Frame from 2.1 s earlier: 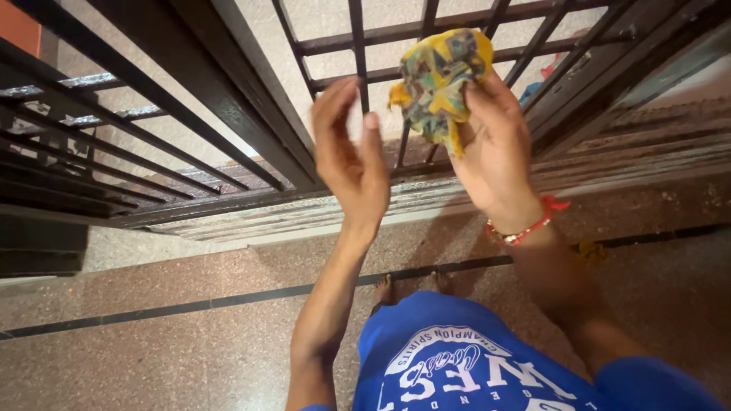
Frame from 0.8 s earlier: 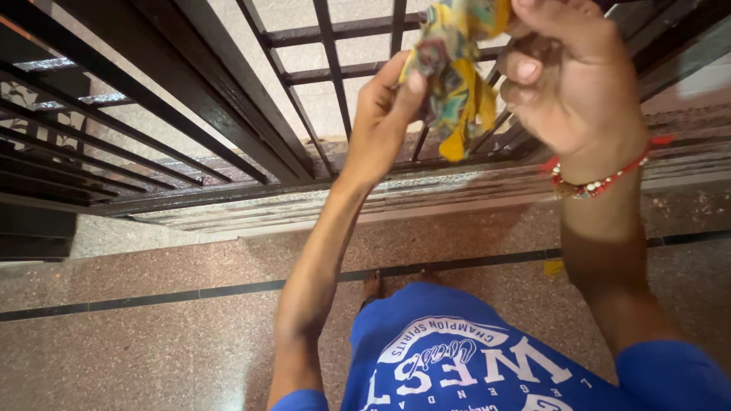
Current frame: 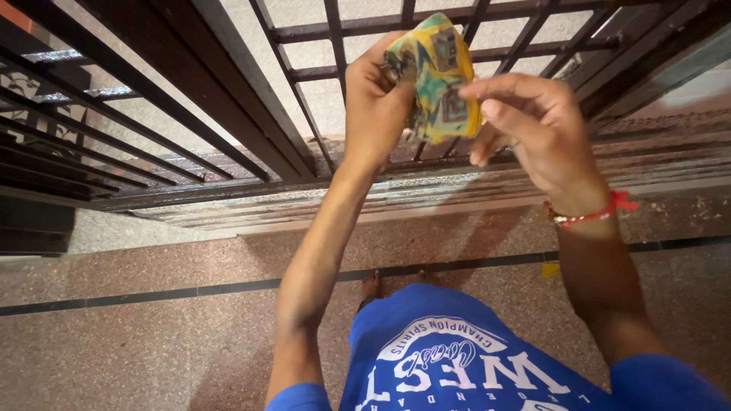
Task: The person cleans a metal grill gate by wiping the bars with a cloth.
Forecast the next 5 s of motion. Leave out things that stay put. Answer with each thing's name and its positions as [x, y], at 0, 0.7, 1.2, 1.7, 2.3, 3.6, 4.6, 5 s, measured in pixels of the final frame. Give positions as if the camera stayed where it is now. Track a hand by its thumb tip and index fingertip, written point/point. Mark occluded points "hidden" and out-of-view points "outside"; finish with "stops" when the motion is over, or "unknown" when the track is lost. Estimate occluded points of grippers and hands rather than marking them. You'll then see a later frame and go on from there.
yellow and green patterned cloth: [436, 80] [465, 103] [464, 77] [456, 88] [455, 80] [357, 5] outside outside
left hand: [420, 70]/[433, 45] [447, 96]/[463, 61] [459, 110]/[464, 85] [443, 91]/[458, 54] [454, 89]/[449, 47] [346, 17]/[347, 1] [359, 36]/[362, 10] [368, 10]/outside
right hand: [490, 104]/[474, 87] [462, 68]/[463, 47] [474, 45]/[480, 32] [501, 99]/[495, 64] [475, 61]/[508, 29] [568, 6]/outside outside outside

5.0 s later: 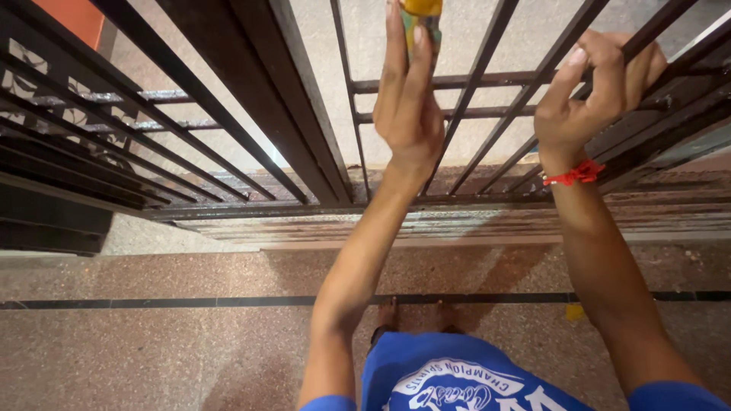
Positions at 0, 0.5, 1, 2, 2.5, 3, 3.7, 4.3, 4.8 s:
yellow and green patterned cloth: [420, 18] [354, 4] [364, 18] [352, 38] [357, 51] [503, 43] [491, 13] [463, 22] [484, 43]
left hand: [414, 55]/[419, 36] [359, 33]/[368, 3] [371, 56]/[382, 23] [365, 76]/[349, 46] [370, 94]/[352, 60] [470, 81]/[473, 50] [467, 52]/[474, 14] [458, 60]/[465, 28] [466, 75]/[494, 43]
right hand: [574, 53]/[576, 39] [588, 53]/[591, 39] [587, 50]/[587, 41] [592, 53]/[592, 47] [595, 61]/[595, 57] [569, 59]/[574, 48] [560, 63]/[563, 47] [560, 60]/[562, 47] [558, 55]/[561, 44]

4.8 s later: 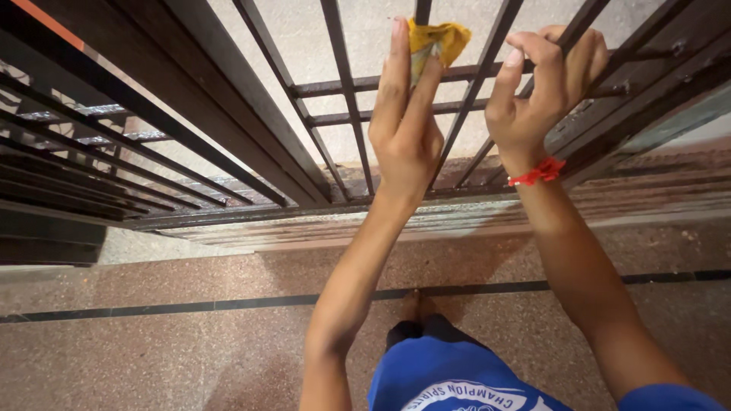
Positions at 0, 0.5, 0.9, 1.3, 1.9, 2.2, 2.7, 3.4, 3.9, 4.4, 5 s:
yellow and green patterned cloth: [432, 46] [433, 38] [410, 113] [438, 71] [420, 119] [432, 97] [429, 106] [394, 124] [400, 121] [407, 107] [407, 103]
left hand: [419, 79]/[440, 46] [418, 79]/[442, 46] [400, 127]/[414, 106] [424, 99]/[444, 76] [404, 146]/[417, 124] [436, 123]/[441, 104] [448, 133]/[442, 113] [442, 139]/[422, 133] [409, 134]/[382, 130] [422, 107]/[395, 109] [420, 107]/[402, 107]

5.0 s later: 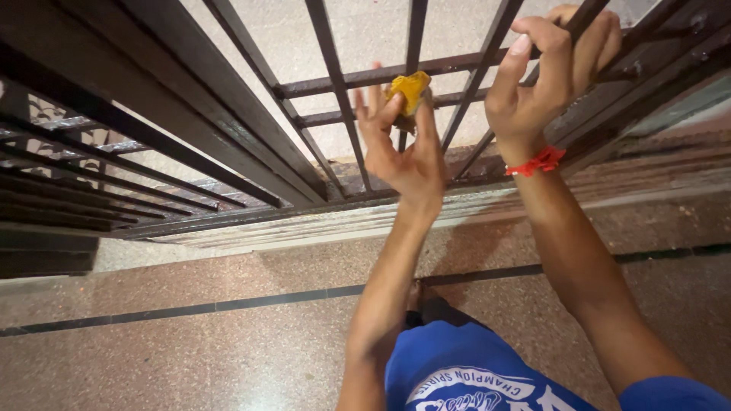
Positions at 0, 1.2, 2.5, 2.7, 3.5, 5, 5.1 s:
yellow and green patterned cloth: [408, 94] [419, 99] [437, 160] [445, 168] [484, 40] [489, 29] [483, 42]
left hand: [421, 97]/[402, 98] [427, 102]/[416, 99] [388, 142]/[449, 138] [394, 140]/[452, 150] [362, 56]/[335, 56] [361, 77]/[328, 79] [361, 77]/[328, 79]
right hand: [520, 41]/[519, 27] [524, 38]/[525, 27] [451, 155]/[449, 107] [450, 158]/[436, 142] [461, 55]/[464, 41] [480, 33]/[504, 0] [476, 43]/[496, 16]

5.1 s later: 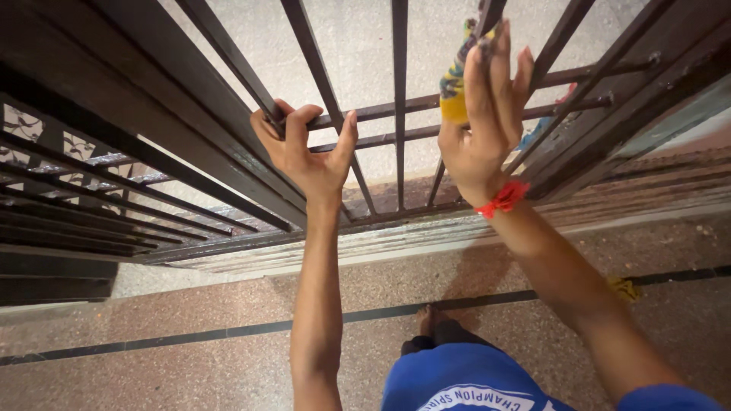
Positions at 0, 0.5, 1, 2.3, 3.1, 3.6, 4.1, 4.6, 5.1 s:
yellow and green patterned cloth: [461, 78] [466, 119] [465, 84] [457, 134] [463, 134] [468, 132] [469, 121] [466, 117] [485, 82]
left hand: [350, 111]/[319, 114] [347, 111]/[319, 115] [351, 111]/[320, 112] [351, 108]/[320, 108] [346, 102]/[320, 107] [346, 101]/[317, 107] [345, 102]/[317, 106] stops
right hand: [456, 78]/[471, 55] [471, 118]/[474, 106] [452, 95]/[444, 81] [457, 142]/[454, 132] [474, 136]/[476, 112] [471, 144]/[483, 109] [471, 135]/[456, 117] [468, 133]/[455, 109] [481, 107]/[482, 87]

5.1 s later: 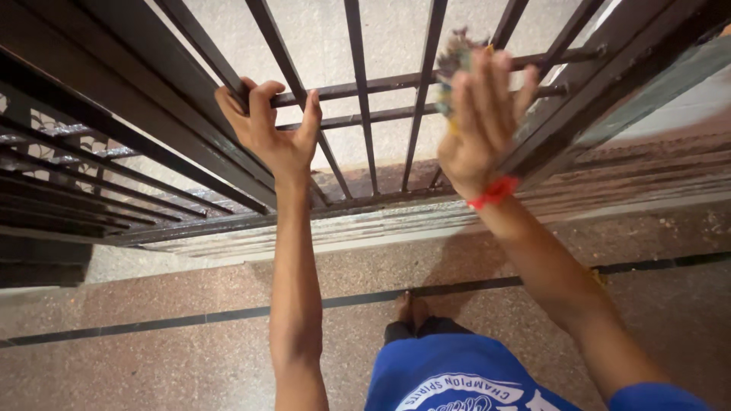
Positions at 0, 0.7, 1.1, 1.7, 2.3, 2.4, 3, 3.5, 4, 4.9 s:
yellow and green patterned cloth: [457, 71] [430, 125] [431, 76] [486, 67] [443, 104] [428, 84] [429, 96] [404, 98] [391, 99] [394, 103]
left hand: [314, 91]/[283, 95] [312, 93]/[283, 98] [320, 91]/[289, 95] [320, 88]/[290, 92] [320, 88]/[292, 102] [320, 88]/[292, 101] [327, 88]/[297, 102] stops
right hand: [454, 97]/[453, 76] [443, 129]/[443, 113] [422, 92]/[421, 76] [471, 94]/[468, 72] [432, 114]/[438, 98] [410, 102]/[404, 83] [401, 109]/[393, 100] [409, 110]/[394, 93] [385, 92]/[389, 67] [409, 102]/[386, 78]

